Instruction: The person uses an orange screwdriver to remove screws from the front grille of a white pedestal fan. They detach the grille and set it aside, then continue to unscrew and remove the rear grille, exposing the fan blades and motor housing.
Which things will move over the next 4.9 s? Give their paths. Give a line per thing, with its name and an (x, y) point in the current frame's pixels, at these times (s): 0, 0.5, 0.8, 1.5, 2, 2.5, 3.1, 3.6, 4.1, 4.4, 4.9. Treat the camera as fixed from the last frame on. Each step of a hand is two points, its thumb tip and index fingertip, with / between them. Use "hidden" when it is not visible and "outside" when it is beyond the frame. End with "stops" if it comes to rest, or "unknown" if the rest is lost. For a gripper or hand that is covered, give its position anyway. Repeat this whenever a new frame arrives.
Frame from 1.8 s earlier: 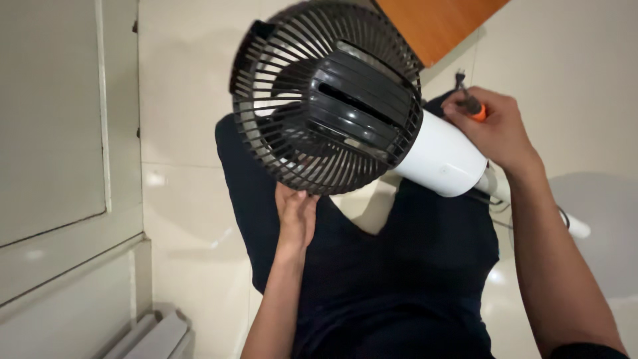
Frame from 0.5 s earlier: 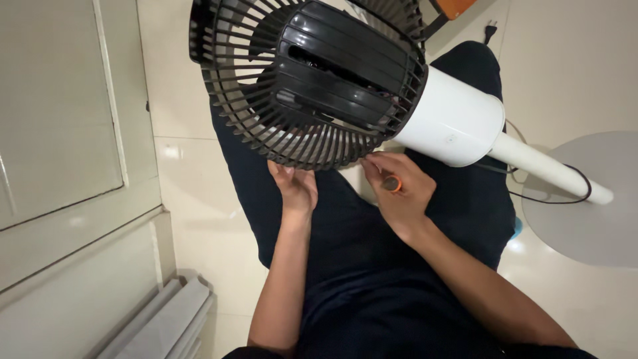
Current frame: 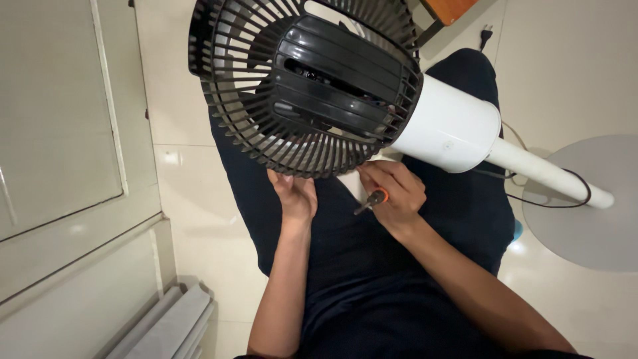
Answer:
orange screwdriver: (377, 197) (373, 196) (411, 186) (410, 228) (396, 207) (405, 194) (400, 186) (397, 173) (396, 181) (393, 178) (389, 181)
right hand: (358, 168)/(365, 164) (360, 165)/(366, 164) (398, 201)/(422, 169) (391, 239)/(389, 215) (382, 218)/(382, 195) (386, 202)/(391, 179) (374, 190)/(396, 167) (393, 177)/(413, 169) (389, 191)/(399, 179) (370, 191)/(388, 182) (371, 190)/(382, 190)

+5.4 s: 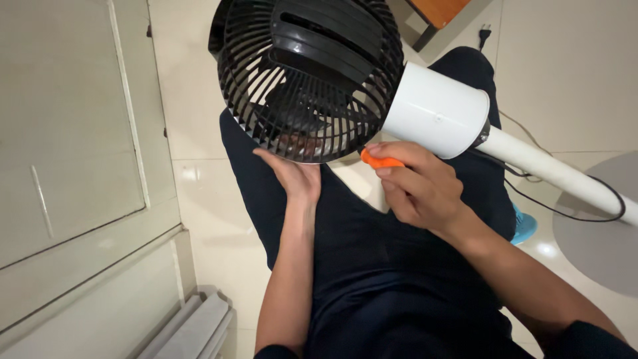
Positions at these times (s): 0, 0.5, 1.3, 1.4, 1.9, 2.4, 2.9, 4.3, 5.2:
white pedestal fan with black grille: (381, 88) (391, 101) (387, 105) (387, 107) (392, 102) (386, 105) (384, 101) (382, 99) (376, 96)
orange screwdriver: (382, 161) (385, 175) (384, 180) (385, 180) (385, 181) (384, 180) (384, 178) (389, 173) (384, 181)
left hand: (259, 149)/(285, 119) (282, 141)/(295, 131) (282, 144)/(296, 127) (282, 143)/(296, 126) (281, 142)/(297, 127) (277, 144)/(295, 125) (275, 141)/(294, 125) (276, 133)/(295, 128) (272, 136)/(290, 129)
right hand: (380, 168)/(381, 166) (379, 194)/(387, 183) (380, 185)/(393, 181) (377, 187)/(395, 179) (389, 188)/(397, 177) (380, 195)/(390, 189) (377, 185)/(393, 173) (388, 184)/(389, 179) (371, 189)/(392, 182)

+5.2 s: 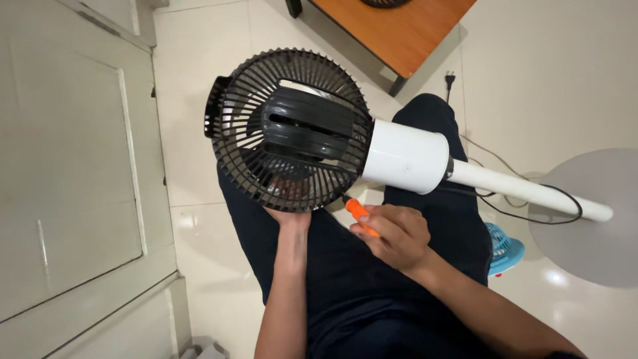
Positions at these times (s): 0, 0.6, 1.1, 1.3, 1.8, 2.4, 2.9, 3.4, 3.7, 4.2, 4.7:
orange screwdriver: (360, 214) (362, 214) (363, 202) (357, 206) (359, 207) (355, 202) (351, 206) (361, 206) (359, 206) (363, 204) (353, 213)
left hand: (265, 184)/(281, 176) (262, 183)/(280, 185) (259, 189)/(283, 170) (254, 181)/(279, 172) (253, 185)/(277, 167) stops
right hand: (350, 223)/(366, 215) (360, 224)/(359, 215) (356, 210)/(361, 200) (359, 211)/(360, 202) (350, 215)/(353, 206) (352, 204)/(358, 192) (362, 215)/(355, 197) (353, 206)/(364, 196) (369, 215)/(368, 193) (355, 204)/(369, 195) (356, 218)/(356, 204)

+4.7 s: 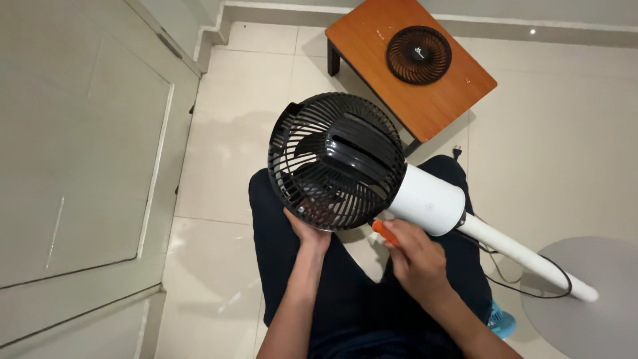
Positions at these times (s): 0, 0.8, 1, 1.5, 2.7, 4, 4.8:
orange screwdriver: (385, 231) (389, 231) (382, 230) (387, 230) (451, 205) (393, 228) (383, 235)
left hand: (289, 199)/(313, 185) (293, 199)/(310, 208) (290, 206)/(310, 208) (285, 210)/(306, 193) (287, 219)/(309, 196) (286, 215)/(310, 195) (293, 194)/(315, 189)
right hand: (386, 237)/(391, 223) (382, 238)/(390, 219) (381, 239)/(388, 222) (391, 233)/(392, 216) (440, 189)/(432, 186) (396, 233)/(407, 218) (383, 233)/(394, 234)

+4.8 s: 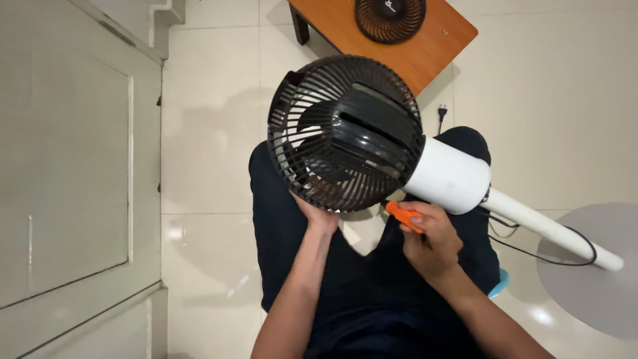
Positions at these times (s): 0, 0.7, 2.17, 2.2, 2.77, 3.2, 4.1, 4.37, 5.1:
white pedestal fan with black grille: (401, 158) (396, 156) (390, 145) (390, 146) (392, 159) (397, 158) (396, 170) (385, 161) (400, 135)
orange screwdriver: (403, 214) (402, 208) (512, 204) (511, 204) (520, 203) (535, 195) (492, 31) (486, 33) (487, 46)
left hand: (293, 177)/(315, 169) (292, 180)/(315, 172) (291, 166)/(296, 152) (285, 165)/(291, 148) (273, 127)/(277, 112) (278, 132)/(284, 120) (282, 140)/(269, 129) (288, 136)/(278, 127) (297, 126)/(294, 110)
right hand: (402, 212)/(417, 212) (400, 207)/(414, 204) (498, 204)/(503, 176) (498, 204)/(504, 176) (505, 199)/(512, 175) (512, 198)/(519, 167) (486, 32)/(487, 28) (479, 33)/(480, 29) (480, 48)/(482, 50)

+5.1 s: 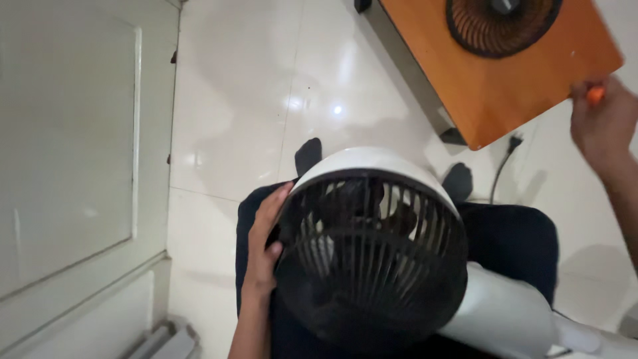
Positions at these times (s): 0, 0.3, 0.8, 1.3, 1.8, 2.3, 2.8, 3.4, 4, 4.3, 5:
white pedestal fan with black grille: (424, 279) (416, 310) (429, 317) (431, 309) (439, 284) (442, 287) (439, 288) (439, 289) (441, 285) stops
orange screwdriver: (595, 96) (610, 196) (572, 340) (587, 337) (534, 236) (518, 225) (512, 220) (507, 219) outside (558, 319) (514, 291)
small metal screw: hidden hidden hidden hidden (481, 241) (471, 235) (467, 226) hidden hidden hidden hidden
left hand: (279, 241)/(287, 189) (280, 258)/(283, 206) (286, 256)/(286, 215) (285, 260)/(285, 219) (287, 249)/(295, 206) (289, 248)/(295, 205) (290, 250)/(296, 206) (287, 248)/(295, 204) (287, 246)/(296, 204) (287, 246)/(294, 204) (287, 239)/(294, 201)
right hand: (583, 97)/(584, 99) (579, 184)/(588, 185) (522, 299)/(533, 298) (532, 305)/(542, 298) (486, 246)/(488, 241) (476, 238)/(476, 235) (472, 230)/(476, 232) (470, 230)/(476, 228) outside/(636, 339) (588, 344)/(575, 308) (503, 295)/(529, 280)

